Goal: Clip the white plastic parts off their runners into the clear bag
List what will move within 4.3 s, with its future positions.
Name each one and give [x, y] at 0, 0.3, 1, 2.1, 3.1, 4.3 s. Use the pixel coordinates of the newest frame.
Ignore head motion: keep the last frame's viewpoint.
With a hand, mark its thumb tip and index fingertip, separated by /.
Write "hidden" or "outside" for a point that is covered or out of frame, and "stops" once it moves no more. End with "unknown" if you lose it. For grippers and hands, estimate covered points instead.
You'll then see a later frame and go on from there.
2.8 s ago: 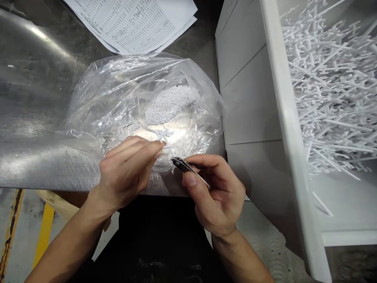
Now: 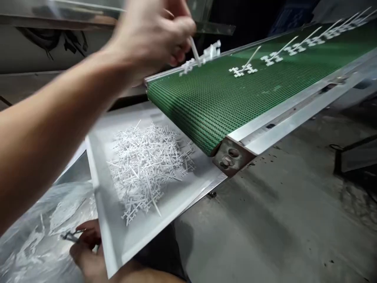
metal nail clippers: hidden [86, 226] [51, 235] [79, 219] [74, 236] [71, 242]
white plastic runner with parts: hidden [36, 240] [44, 270] [56, 249] [68, 252] [72, 246]

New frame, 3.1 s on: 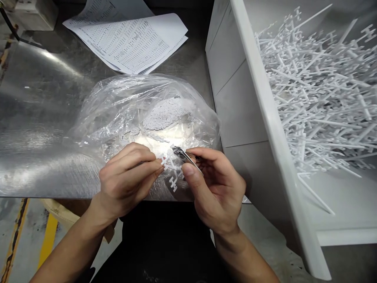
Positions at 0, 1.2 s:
right hand: [182, 164]/[186, 152] [178, 166]/[180, 157]

